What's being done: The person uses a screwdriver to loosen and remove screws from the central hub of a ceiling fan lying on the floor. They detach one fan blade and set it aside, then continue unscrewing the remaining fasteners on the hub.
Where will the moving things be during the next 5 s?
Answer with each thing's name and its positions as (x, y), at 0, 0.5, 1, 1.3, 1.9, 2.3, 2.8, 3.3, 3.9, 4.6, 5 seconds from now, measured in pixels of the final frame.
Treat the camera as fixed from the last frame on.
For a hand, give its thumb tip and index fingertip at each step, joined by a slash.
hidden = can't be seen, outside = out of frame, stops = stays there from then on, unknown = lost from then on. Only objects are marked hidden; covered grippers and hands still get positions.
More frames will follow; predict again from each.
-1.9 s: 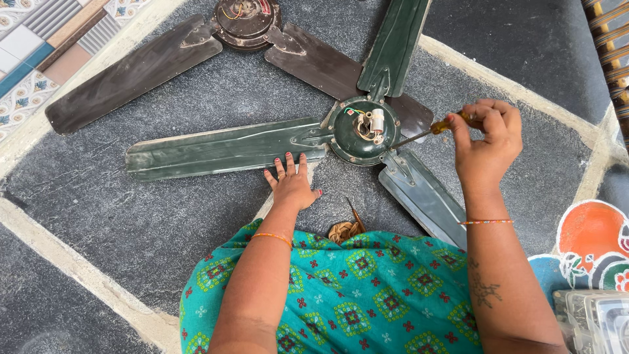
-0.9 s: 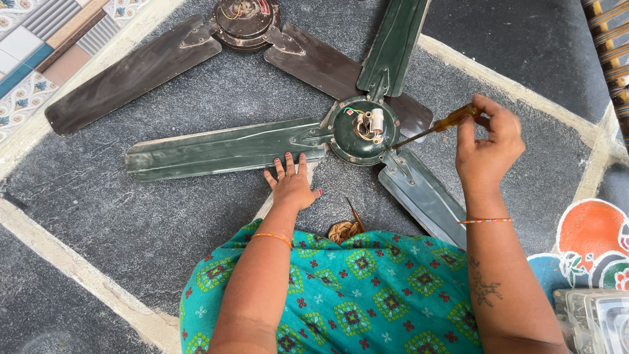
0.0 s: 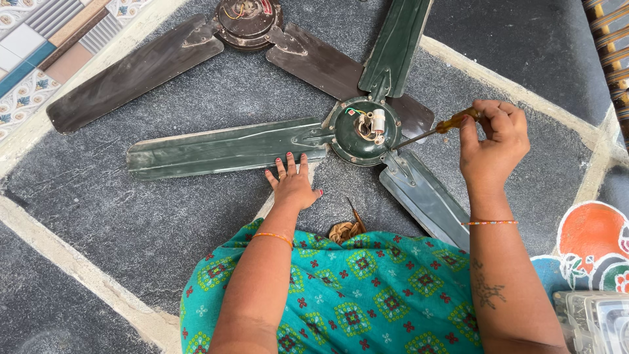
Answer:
amber-handled screwdriver: (441, 128) (442, 128) (438, 131) (436, 133) (350, 193) (340, 214) (346, 221) stops
right hand: (469, 118)/(473, 109) (467, 114)/(478, 110) (469, 121)/(465, 113) (448, 128)/(452, 115) (375, 192)/(373, 180) (366, 218)/(355, 203) (396, 160)/(397, 154) (384, 154)/(390, 149) stops

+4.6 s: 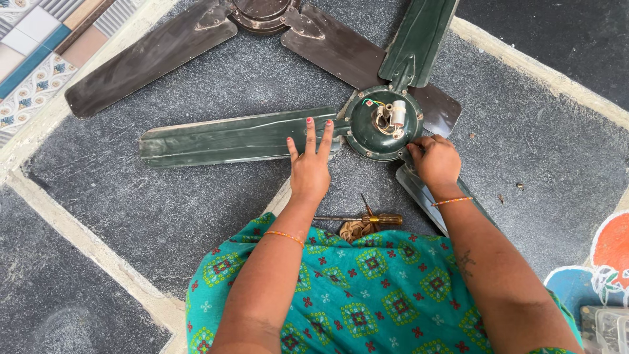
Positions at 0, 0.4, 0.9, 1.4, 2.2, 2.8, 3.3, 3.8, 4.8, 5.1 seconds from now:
small metal screw: (412, 145) (412, 145) (413, 145) (414, 145) (415, 145) (417, 145) (415, 147) (414, 145) (543, 173) (533, 176)
left hand: (313, 164)/(330, 121) (319, 161)/(329, 122) (330, 158)/(327, 159) (331, 163)/(327, 166) (330, 164)/(327, 165) (331, 165)/(328, 162) (330, 165)/(326, 160) (327, 164)/(324, 160) (331, 164)/(327, 154) unknown
right hand: (409, 147)/(415, 146) (409, 147)/(417, 145) (410, 148)/(418, 145) (413, 149)/(414, 144) (413, 151)/(419, 143) (415, 150)/(417, 143) (414, 151)/(417, 148) (413, 150)/(416, 148) (546, 173)/(547, 172) (533, 178)/(537, 177)

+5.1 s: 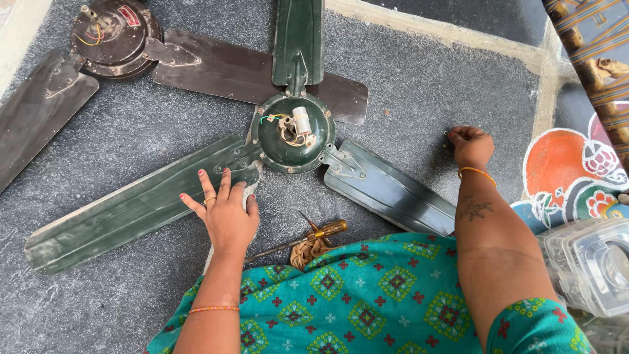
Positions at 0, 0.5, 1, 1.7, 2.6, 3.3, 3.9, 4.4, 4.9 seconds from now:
green fan blade: (406, 197) (406, 197) (406, 197) (394, 194) (397, 193) (504, 146) (491, 162) (487, 166) (483, 169)
right hand: (451, 136)/(455, 134) (461, 128)/(460, 129) (404, 101)/(414, 91) (367, 224)/(385, 161) (373, 229)/(384, 159) (472, 142)/(539, 108) (464, 152)/(526, 128) (437, 138)/(486, 99) (321, 165)/(338, 131)

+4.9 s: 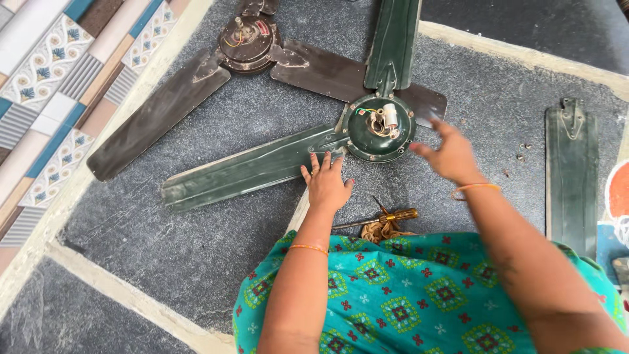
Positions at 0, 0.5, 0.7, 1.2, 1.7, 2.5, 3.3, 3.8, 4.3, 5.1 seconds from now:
amber-handled screwdriver: (380, 219) (380, 219) (380, 219) (380, 219) (380, 219) (380, 219) (379, 222) (382, 216) (422, 177) (429, 158)
green ceiling fan: (378, 128) (378, 127) (378, 126) (380, 127) (365, 156) (355, 170) stops
left hand: (351, 182)/(339, 158) (358, 178)/(347, 153) (357, 177)/(347, 153) (354, 175)/(345, 151) (359, 178)/(346, 150) (368, 182)/(354, 145) (363, 184)/(353, 144) (364, 186)/(355, 144) (361, 187)/(357, 142) (360, 189)/(356, 141)
right hand: (411, 148)/(431, 120) (379, 129)/(386, 109) (380, 121)/(385, 106) (378, 118)/(384, 113) (356, 148)/(364, 142) (386, 181)/(387, 169) (393, 226)/(401, 212) (397, 225)/(394, 211) (435, 182)/(430, 167) (437, 152)/(442, 143)

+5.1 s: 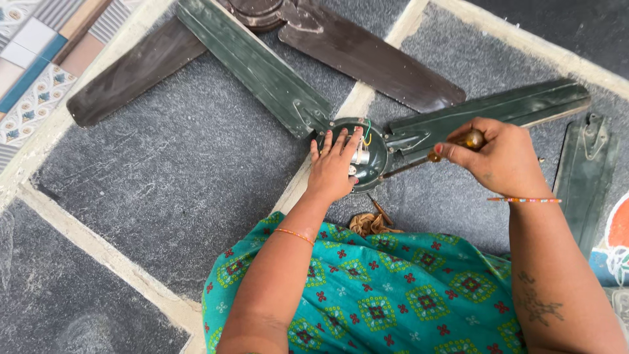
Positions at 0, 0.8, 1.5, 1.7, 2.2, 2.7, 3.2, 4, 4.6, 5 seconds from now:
amber-handled screwdriver: (432, 157) (427, 157) (424, 155) (422, 154) (419, 156) (414, 159) (414, 167) (415, 163) (409, 163) (406, 170)
right hand: (442, 152)/(450, 143) (433, 141)/(449, 141) (432, 152)/(446, 133) (429, 156)/(443, 133) (426, 158)/(440, 135) (415, 159)/(435, 135) (409, 166)/(438, 165) (413, 169)/(420, 148) (411, 167)/(414, 159) (407, 171)/(408, 168)

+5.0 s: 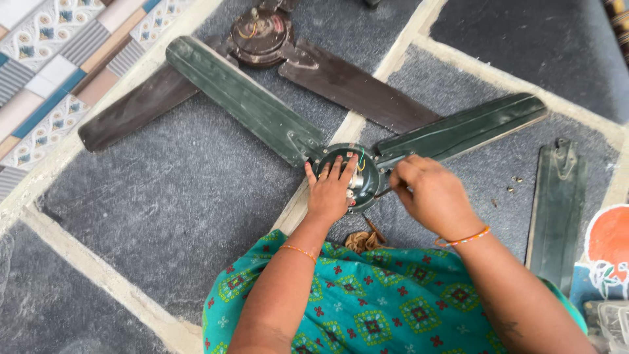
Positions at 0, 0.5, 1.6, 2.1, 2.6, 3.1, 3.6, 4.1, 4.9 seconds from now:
amber-handled screwdriver: (397, 186) (412, 186) (415, 198) (423, 193) (418, 190) (421, 190) (417, 188) (405, 191) (405, 192)
left hand: (351, 202)/(353, 156) (351, 213)/(353, 170) (355, 231)/(339, 190) (349, 233)/(338, 193) stops
right hand: (398, 187)/(398, 184) (405, 188)/(410, 179) (414, 193)/(444, 178) (429, 188)/(451, 175) (428, 186)/(449, 174) (428, 186)/(447, 174) (429, 180)/(440, 165) (413, 180)/(420, 166) (408, 183)/(422, 167)

